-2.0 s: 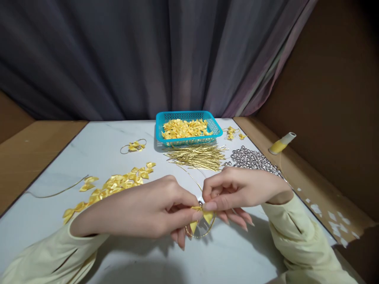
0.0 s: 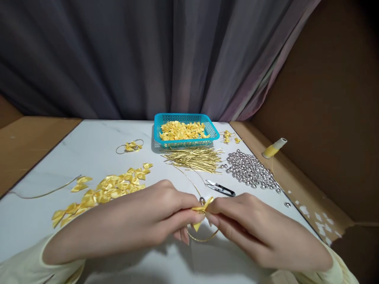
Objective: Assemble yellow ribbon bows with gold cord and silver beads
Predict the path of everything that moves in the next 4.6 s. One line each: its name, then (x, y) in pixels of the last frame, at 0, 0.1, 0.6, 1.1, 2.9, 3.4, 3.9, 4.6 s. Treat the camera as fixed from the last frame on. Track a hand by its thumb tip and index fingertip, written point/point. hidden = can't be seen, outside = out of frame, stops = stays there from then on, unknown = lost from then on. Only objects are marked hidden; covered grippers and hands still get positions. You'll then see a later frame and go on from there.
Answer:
yellow ribbon bow with gold cord loop and silver bead: (201, 211) (200, 214) (199, 214) (200, 214) (200, 208) (200, 212) (200, 216) (204, 224)
right hand: (212, 222)/(210, 233) (212, 223)/(210, 234) (211, 220)/(212, 231) (210, 220)/(213, 228) (211, 212)/(209, 225) (209, 218)/(215, 230) (215, 221)/(218, 232) (217, 214)/(215, 223)

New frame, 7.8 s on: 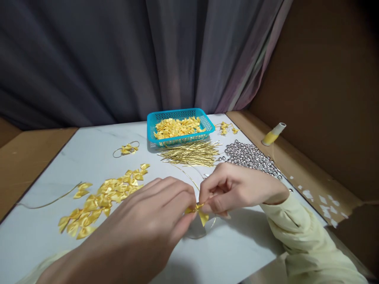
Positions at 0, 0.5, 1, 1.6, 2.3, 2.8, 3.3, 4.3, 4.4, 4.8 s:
yellow ribbon bow with gold cord loop and silver bead: (198, 211) (200, 211) (202, 217) (202, 220) (199, 216) (200, 213) stops
right hand: (209, 214)/(208, 220) (206, 215)/(208, 219) (211, 219)/(214, 220) (211, 223)/(214, 222) (206, 218)/(208, 218) (206, 216)/(212, 217) (207, 216)/(210, 216) (209, 214)/(209, 215) (210, 214)/(209, 216) (208, 203)/(217, 214)

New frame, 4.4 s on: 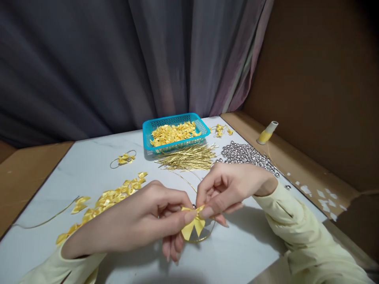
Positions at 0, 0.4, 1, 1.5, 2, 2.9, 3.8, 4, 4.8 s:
yellow ribbon bow with gold cord loop and silver bead: (195, 219) (196, 219) (196, 208) (185, 191) (165, 186) (165, 195) (180, 210) (182, 223) (168, 258)
sewing needle with yellow thread: hidden hidden hidden hidden (194, 210) (168, 225) (196, 152) (197, 139) (228, 202)
left hand: (198, 218)/(188, 240) (199, 216)/(186, 240) (197, 212)/(194, 230) (187, 194)/(181, 215) (167, 189)/(164, 207) (158, 205)/(155, 227) (178, 215)/(163, 238) (182, 226)/(164, 250) (162, 260)/outside
right hand: (205, 221)/(205, 222) (202, 209)/(212, 220) (204, 208)/(212, 219) (196, 185)/(190, 187) (196, 237)/(194, 240) (165, 214)/(165, 230) (206, 152)/(209, 172) (203, 135)/(206, 146) (244, 190)/(255, 196)

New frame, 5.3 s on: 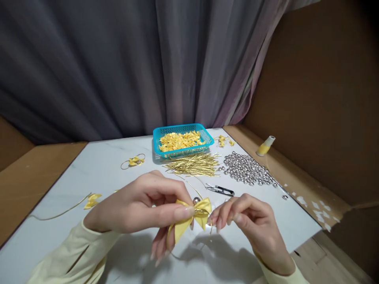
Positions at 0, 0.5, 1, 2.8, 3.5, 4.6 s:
yellow ribbon bow with gold cord loop and silver bead: (195, 213) (200, 219) (197, 229) (200, 202) (200, 217) (194, 223)
sewing needle with yellow thread: (212, 225) (231, 186) (249, 203) (276, 223) (231, 180) (276, 261)
left hand: (191, 213)/(186, 233) (198, 221)/(189, 240) (194, 227)/(187, 243) (198, 205)/(192, 222) (197, 221)/(191, 242) (192, 225)/(190, 243)
right hand: (238, 214)/(238, 223) (243, 190)/(238, 204) (231, 223)/(219, 236) (268, 221)/(255, 232) (238, 186)/(243, 198) (263, 248)/(236, 260)

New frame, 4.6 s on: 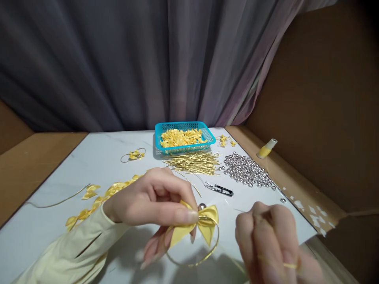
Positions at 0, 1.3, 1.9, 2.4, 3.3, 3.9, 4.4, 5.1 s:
yellow ribbon bow with gold cord loop and silver bead: (199, 221) (199, 214) (206, 196) (211, 194) (209, 224) (206, 246) (205, 249) (196, 200)
sewing needle with yellow thread: (284, 264) (253, 233) (260, 236) (240, 245) (253, 227) (223, 183) (237, 176) hidden
left hand: (197, 222)/(194, 241) (197, 200)/(197, 222) (206, 190)/(203, 210) (212, 194)/(208, 211) (209, 219)/(207, 241) (204, 242)/(202, 267) (201, 243)/(198, 266) (188, 192)/(187, 213)
right hand: (272, 250)/(241, 260) (255, 236)/(272, 241) (271, 239)/(282, 249) (252, 249)/(258, 264) (273, 209)/(286, 209) (231, 184)/(237, 190) (239, 167)/(239, 176) (222, 208)/(217, 196)

